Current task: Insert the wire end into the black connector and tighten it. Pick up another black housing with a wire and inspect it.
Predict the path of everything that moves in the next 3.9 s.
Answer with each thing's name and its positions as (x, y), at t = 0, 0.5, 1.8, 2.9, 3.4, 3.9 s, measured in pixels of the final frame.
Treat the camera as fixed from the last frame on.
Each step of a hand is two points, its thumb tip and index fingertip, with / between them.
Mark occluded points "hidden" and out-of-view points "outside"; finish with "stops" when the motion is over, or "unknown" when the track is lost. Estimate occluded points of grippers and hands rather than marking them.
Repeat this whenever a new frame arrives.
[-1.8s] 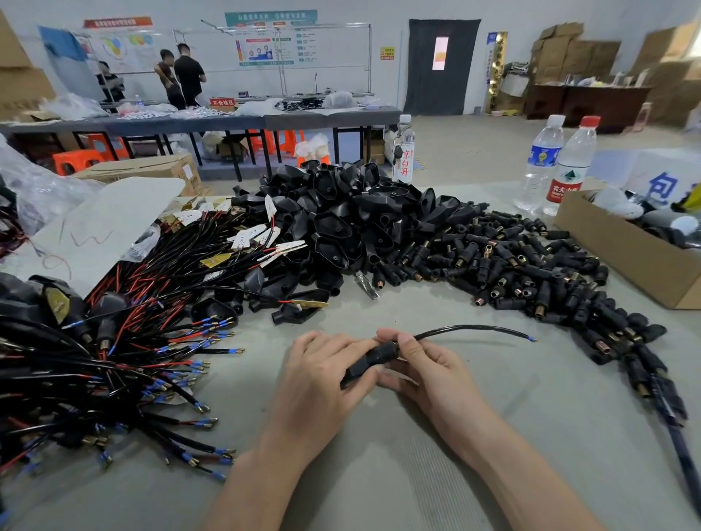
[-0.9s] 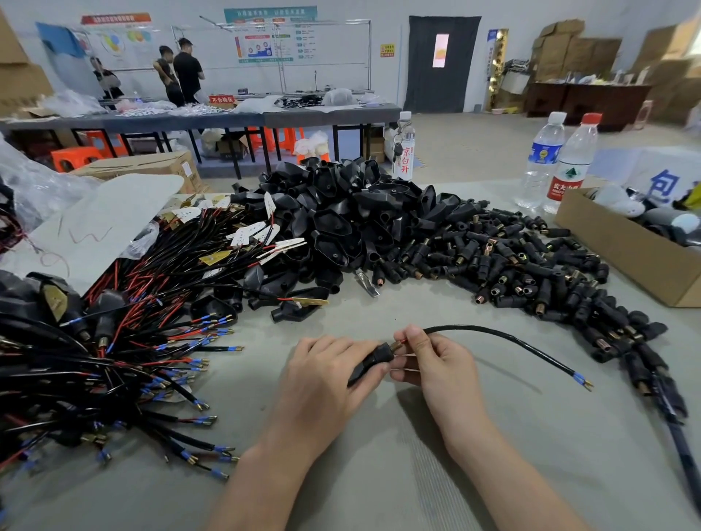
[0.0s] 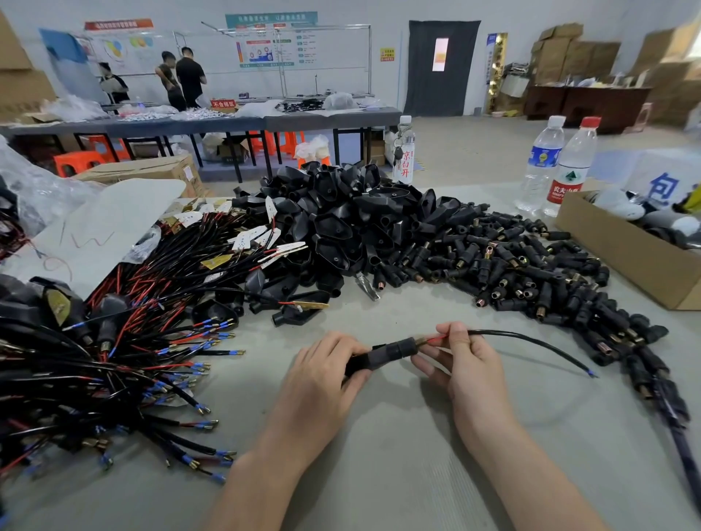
black and red wire with LED board: (268, 300) (268, 300) (268, 300) (265, 315) (222, 189) (194, 129)
left hand: (367, 372)/(370, 359) (355, 373)/(352, 365) (216, 378)/(225, 343) (248, 324)/(265, 298) (218, 196)/(225, 187) (86, 13)/(89, 14)
right hand: (455, 324)/(436, 330) (461, 320)/(441, 330) (337, 350)/(316, 335) (427, 349)/(415, 332) (427, 352)/(412, 337) (425, 355)/(407, 340)

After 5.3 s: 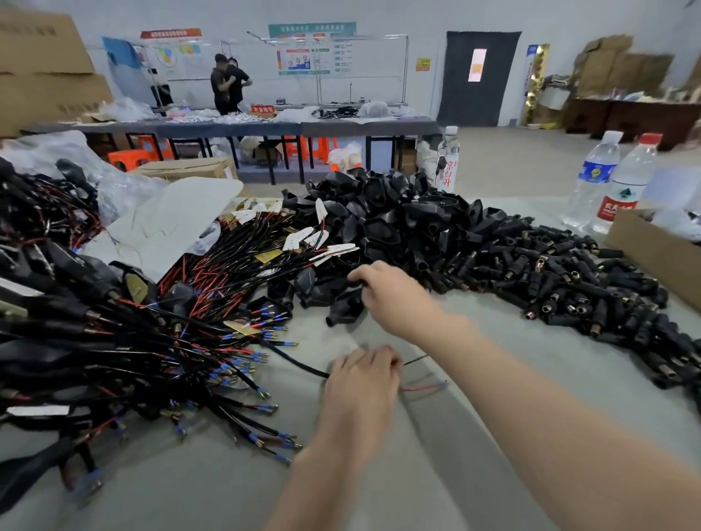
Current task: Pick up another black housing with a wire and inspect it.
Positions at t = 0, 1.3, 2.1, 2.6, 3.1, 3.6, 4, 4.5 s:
black and red wire with LED board: (318, 373) (332, 386) (332, 382) (337, 382) (343, 373) (395, 364) (399, 364) (402, 366)
black teardrop housing shell: (346, 308) (443, 353) (416, 351) (401, 363) (403, 372) (398, 374) (402, 373) (409, 372)
left hand: (398, 369)/(396, 371) (417, 365)/(421, 356) (411, 349)/(406, 351) (413, 359)/(421, 359) (435, 378)/(420, 337) (427, 375)/(408, 352) (430, 376)/(414, 367) (441, 379)/(424, 371)
right hand: (367, 286)/(350, 272) (443, 362)/(438, 329) (438, 349)/(429, 325) (422, 369)/(415, 342) (455, 333)/(432, 341) (489, 336)/(472, 350) (492, 340)/(474, 352) (443, 349)/(426, 360)

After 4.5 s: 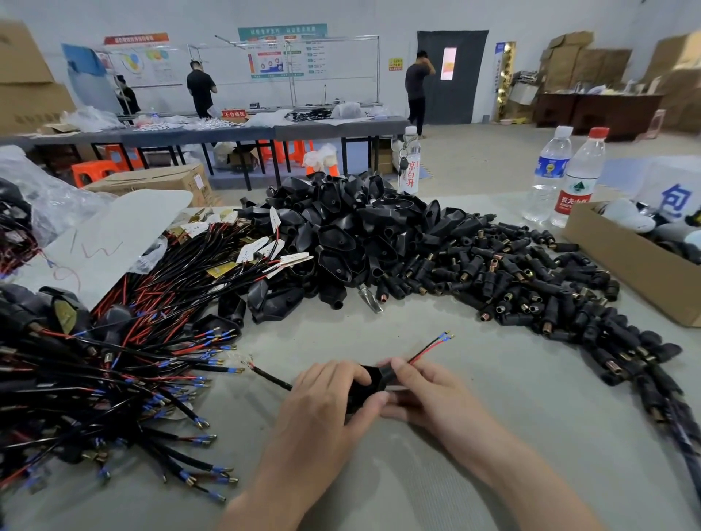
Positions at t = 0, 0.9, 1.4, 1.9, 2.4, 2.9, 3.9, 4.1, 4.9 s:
black and red wire with LED board: (345, 383) (381, 371) (392, 365) (415, 355) (425, 351) (438, 355) (442, 356) (442, 355) (376, 347)
black teardrop housing shell: (364, 384) (364, 386) (359, 387) (346, 385) (353, 386) (356, 389) (356, 389) (355, 388) (292, 373)
left hand: (383, 396)/(368, 386) (356, 378)/(353, 376) (354, 381)/(354, 383) (330, 377)/(326, 362) (338, 385)/(344, 378) (337, 384)/(351, 381) (333, 383)/(348, 381) (335, 379)/(346, 372) (305, 369)/(302, 349)
right hand: (389, 361)/(372, 373) (408, 347)/(399, 349) (388, 364)/(387, 347) (435, 347)/(431, 335) (419, 348)/(415, 339) (403, 360)/(390, 367) (402, 363)/(398, 362) (399, 365)/(394, 362) (458, 328)/(440, 332)

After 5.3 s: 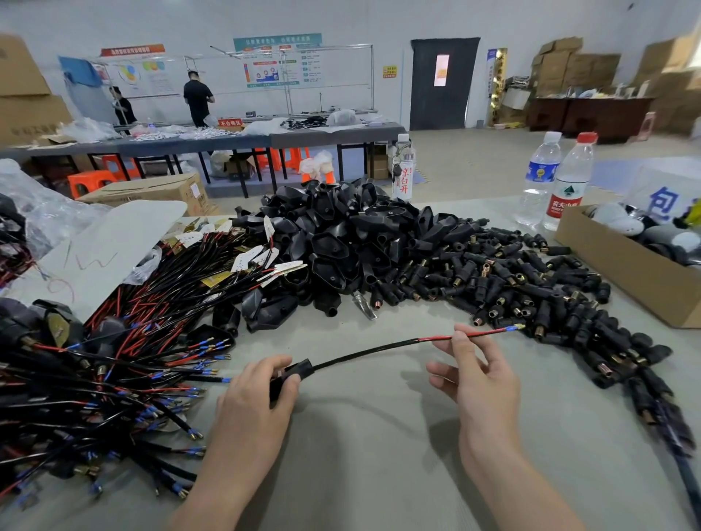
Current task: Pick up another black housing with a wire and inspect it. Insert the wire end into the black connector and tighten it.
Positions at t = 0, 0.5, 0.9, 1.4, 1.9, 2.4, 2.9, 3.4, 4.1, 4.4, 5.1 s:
black and red wire with LED board: (370, 350) (367, 351) (283, 399) (268, 418) (254, 428) (255, 427) (270, 433) (278, 431) (268, 433) (265, 433) (256, 420)
black teardrop housing shell: (285, 379) (284, 380) (203, 412) stops
black cylindrical connector: hidden hidden hidden hidden hidden (386, 305) (414, 348) (413, 341) (407, 341) (379, 363) (384, 365)
left hand: (294, 375)/(293, 359) (293, 378)/(290, 363) (363, 381)/(369, 364) (360, 385)/(357, 393) (339, 364)/(338, 376) (341, 365)/(339, 381) (362, 385)/(352, 411) (375, 402)/(369, 420) (356, 385)/(352, 399) (363, 382)/(364, 372) (328, 351)/(342, 375)
right hand: (460, 333)/(452, 326) (460, 341)/(454, 334) (391, 349)/(378, 350) (397, 362)/(380, 362) (404, 308)/(391, 293) (386, 306)/(389, 312) (408, 354)/(397, 351) (409, 343)/(391, 340) (402, 344)/(386, 335) (366, 370)/(363, 365) (398, 345)/(376, 345)

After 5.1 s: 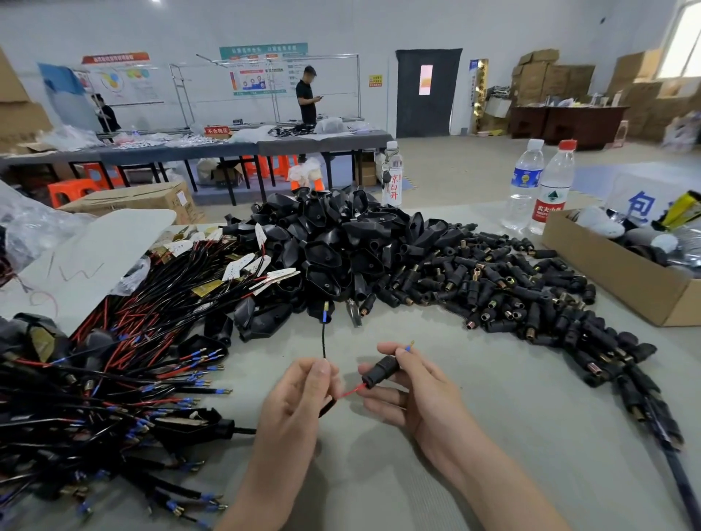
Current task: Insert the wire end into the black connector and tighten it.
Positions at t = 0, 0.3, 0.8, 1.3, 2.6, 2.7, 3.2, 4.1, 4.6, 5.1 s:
black and red wire with LED board: (254, 431) (262, 422) (264, 422) (263, 426) (268, 431) (266, 431) (264, 433) (267, 423) (259, 438) (258, 426)
black cylindrical connector: (381, 371) (387, 363) (388, 361) (387, 362) (374, 372) (373, 372) (363, 368) (368, 361) (367, 368) (357, 383)
left hand: (327, 359)/(341, 382) (338, 371)/(346, 398) (341, 398)/(329, 415) (343, 406)/(337, 419) (351, 383)/(347, 399) (349, 384)/(347, 402) (337, 375)/(340, 393) (349, 387)/(347, 387) (357, 394)/(353, 374) (356, 401)/(354, 390)
right hand: (395, 350)/(373, 351) (402, 345)/(382, 341) (405, 344)/(387, 336) (405, 348)/(391, 339) (391, 355)/(374, 347) (392, 356)/(375, 348) (381, 358)/(364, 353) (389, 353)/(370, 343) (392, 347)/(369, 344) (412, 337)/(389, 336)

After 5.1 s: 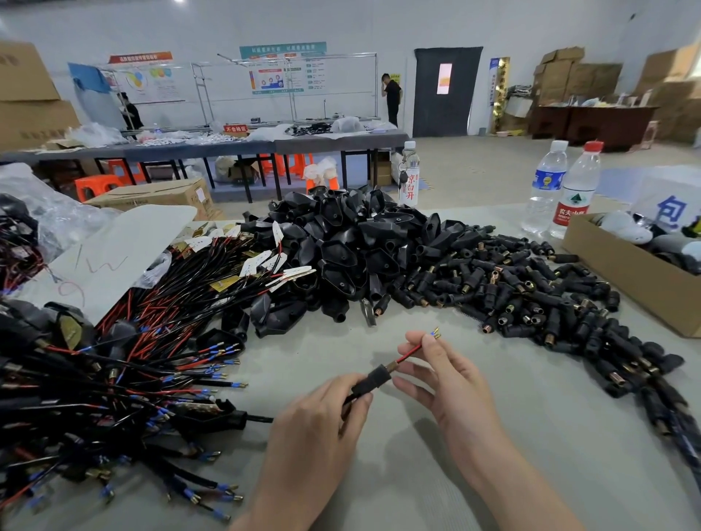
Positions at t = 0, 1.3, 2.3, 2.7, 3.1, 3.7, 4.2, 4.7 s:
black and red wire with LED board: (272, 420) (337, 385) (345, 387) (345, 393) (394, 362) (418, 362) stops
black teardrop housing shell: (208, 419) (221, 410) (248, 425) (245, 427) (298, 400) (333, 404) (333, 397) (328, 402)
black cylindrical connector: (370, 382) (388, 362) (367, 377) (367, 381) (354, 379) (373, 377) (377, 374) (373, 382)
left hand: (369, 400)/(367, 389) (327, 388)/(327, 394) (343, 387)/(342, 393) (354, 397)/(350, 388) (340, 391)/(339, 387) (353, 405)/(345, 369) stops
right hand: (427, 338)/(404, 336) (417, 353)/(407, 343) (388, 362)/(382, 347) (398, 357)/(379, 351) (425, 343)/(409, 343) (389, 368)/(379, 361) (394, 362)/(382, 356) (388, 369)/(378, 365)

